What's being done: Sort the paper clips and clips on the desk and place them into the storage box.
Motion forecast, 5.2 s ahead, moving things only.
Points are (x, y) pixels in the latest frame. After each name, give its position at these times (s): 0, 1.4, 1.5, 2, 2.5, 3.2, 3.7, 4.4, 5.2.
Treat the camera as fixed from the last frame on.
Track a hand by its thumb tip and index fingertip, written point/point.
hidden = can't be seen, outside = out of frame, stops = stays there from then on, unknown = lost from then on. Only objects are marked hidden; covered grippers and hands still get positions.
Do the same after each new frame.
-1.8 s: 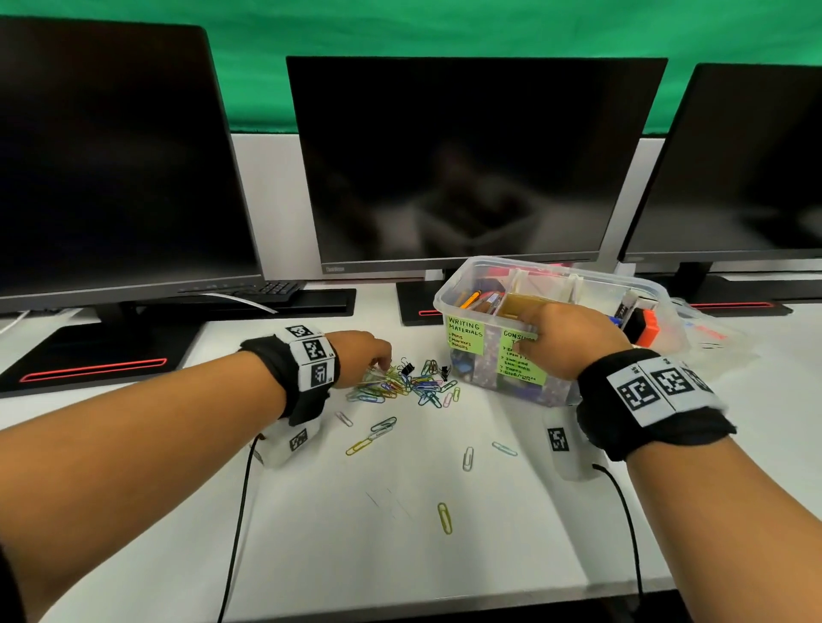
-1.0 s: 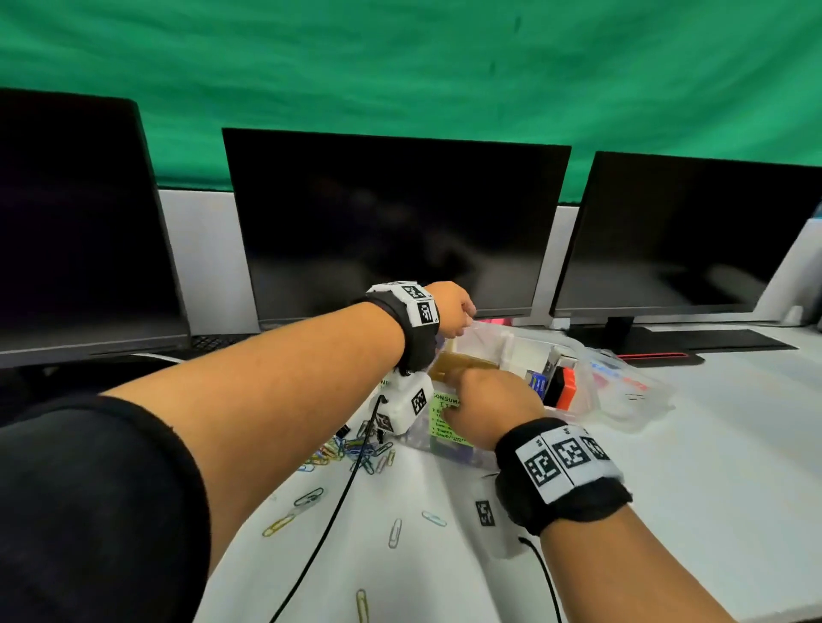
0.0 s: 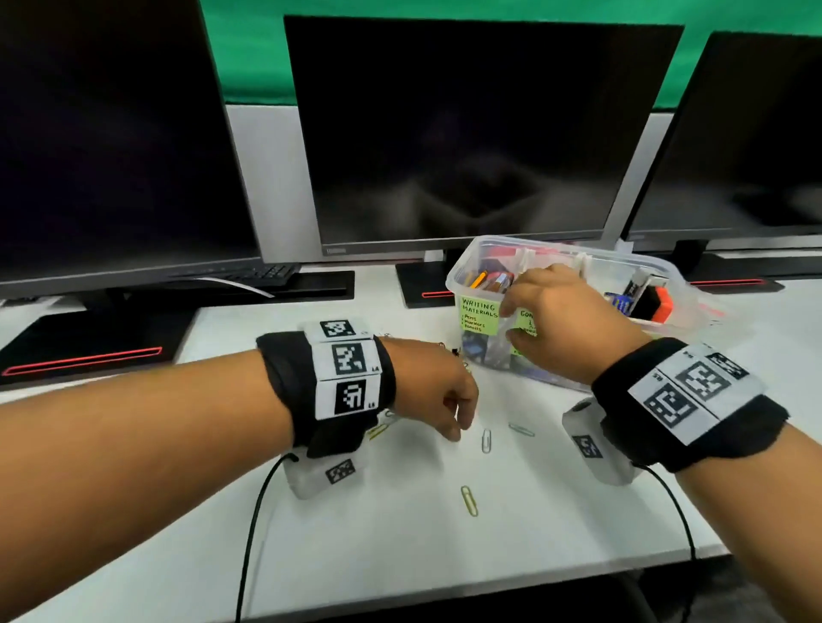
clear plastic storage box: (572, 315) (565, 298) stops
large bunch of colored paper clips and binder clips: hidden (413, 365) (407, 366) (397, 373) (402, 394) (407, 392) (432, 374) (519, 197) hidden
left hand: (463, 429)/(469, 420) (396, 410)/(383, 378) (401, 391)/(385, 362) (373, 357)/(400, 346) (376, 416)/(383, 360) (400, 422)/(391, 365) (427, 393)/(424, 372) (510, 211)/(509, 196) (534, 234)/(547, 228)
right hand: (507, 329)/(497, 312) (434, 405)/(458, 395) (425, 369)/(439, 357) (426, 369)/(430, 370) (415, 363)/(412, 343) (417, 434)/(429, 394) (439, 392)/(444, 390) (523, 215)/(526, 211) (566, 242)/(555, 234)

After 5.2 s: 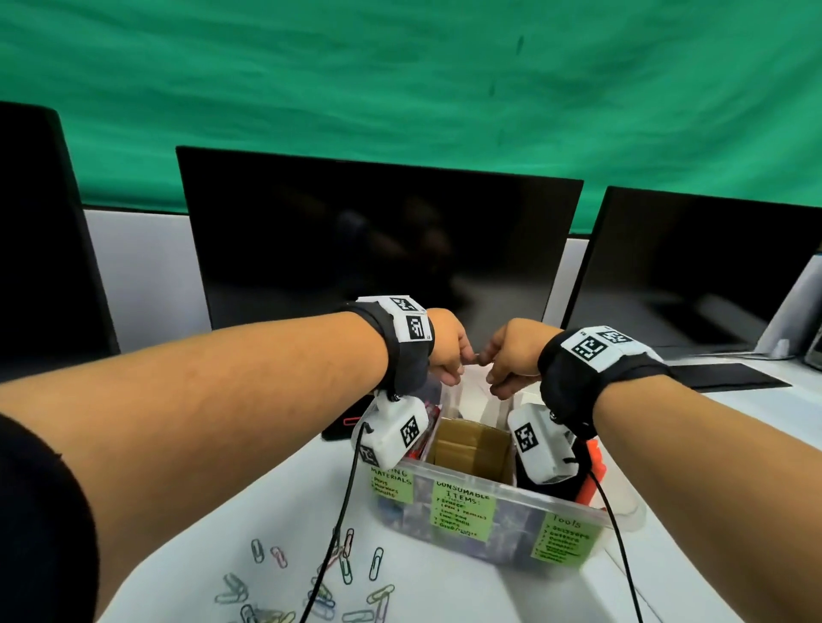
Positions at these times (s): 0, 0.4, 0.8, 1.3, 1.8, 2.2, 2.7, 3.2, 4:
medium bunch of colored paper clips: (321, 588) (321, 588) (321, 588) (314, 563) (297, 584) (309, 582) (317, 564) (339, 450) (484, 370)
left hand: (456, 371)/(470, 362) (361, 410)/(370, 403) outside/(248, 553) (293, 593)/(291, 547) outside/(272, 543) outside/(278, 554) (300, 600)/(291, 575) (328, 471)/(318, 467) (475, 382)/(472, 382)
right hand: (490, 382)/(480, 370) (444, 393)/(437, 394) outside/(384, 595) (317, 588)/(324, 567) (300, 590)/(300, 583) outside/(324, 551) (312, 595)/(318, 580) (334, 466)/(334, 460) (485, 378)/(481, 372)

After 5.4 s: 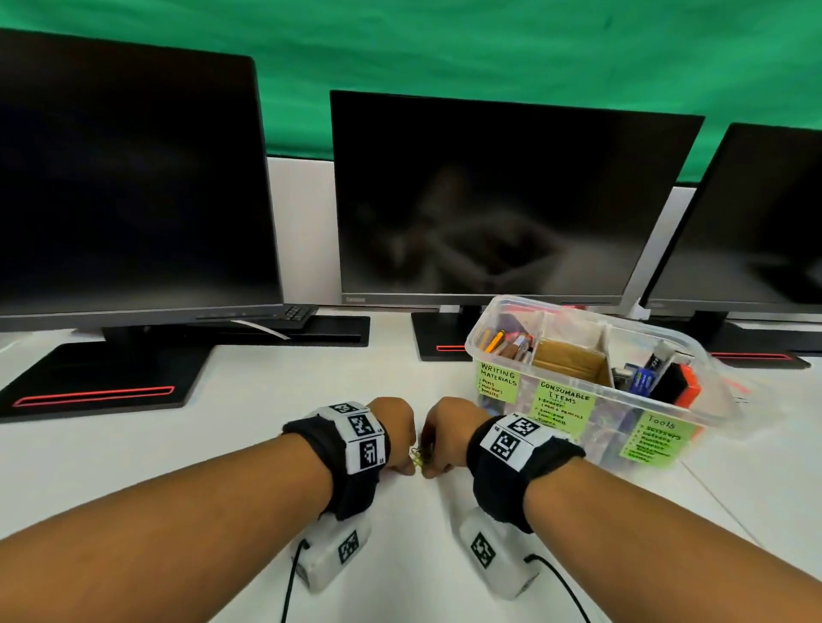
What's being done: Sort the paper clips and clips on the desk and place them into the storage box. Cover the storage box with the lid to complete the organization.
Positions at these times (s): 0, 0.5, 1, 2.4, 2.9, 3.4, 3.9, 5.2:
clear lid with pink handle: (751, 398) (751, 398) (751, 398) (751, 398) (751, 398) (802, 264) outside (598, 342)
small bunch of yellow and dark paper clips: (417, 456) (419, 458) (439, 422) hidden hidden hidden hidden hidden
left hand: (413, 466)/(407, 441) (414, 467)/(408, 454) (437, 422)/(433, 416) (495, 321)/(498, 316) (465, 341)/(459, 331) (470, 342)/(456, 334) (581, 236)/(521, 227) (466, 339)/(448, 336)
right hand: (424, 473)/(428, 456) (424, 469)/(429, 459) (450, 431)/(452, 435) (696, 322)/(684, 327) (710, 449)/(710, 420) (802, 399)/(798, 397) outside (671, 355)/(650, 341)

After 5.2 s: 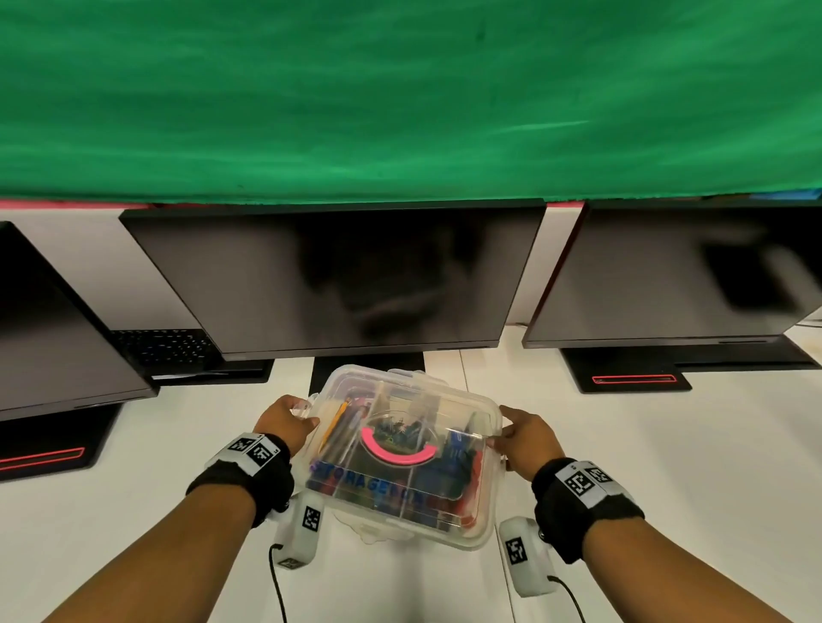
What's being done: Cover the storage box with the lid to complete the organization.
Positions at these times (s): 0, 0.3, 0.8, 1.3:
clear plastic storage box: (402, 465) (368, 456) (346, 460) (348, 462)
clear lid with pink handle: (403, 450) (365, 444) (338, 449) (334, 447)
left hand: (314, 420)/(304, 410) (276, 446)/(252, 430) (247, 446)/(235, 429) (336, 541)/(328, 433)
right hand: (490, 440)/(488, 413) (452, 407)/(465, 394) (430, 432)/(442, 442) (359, 443)/(358, 374)

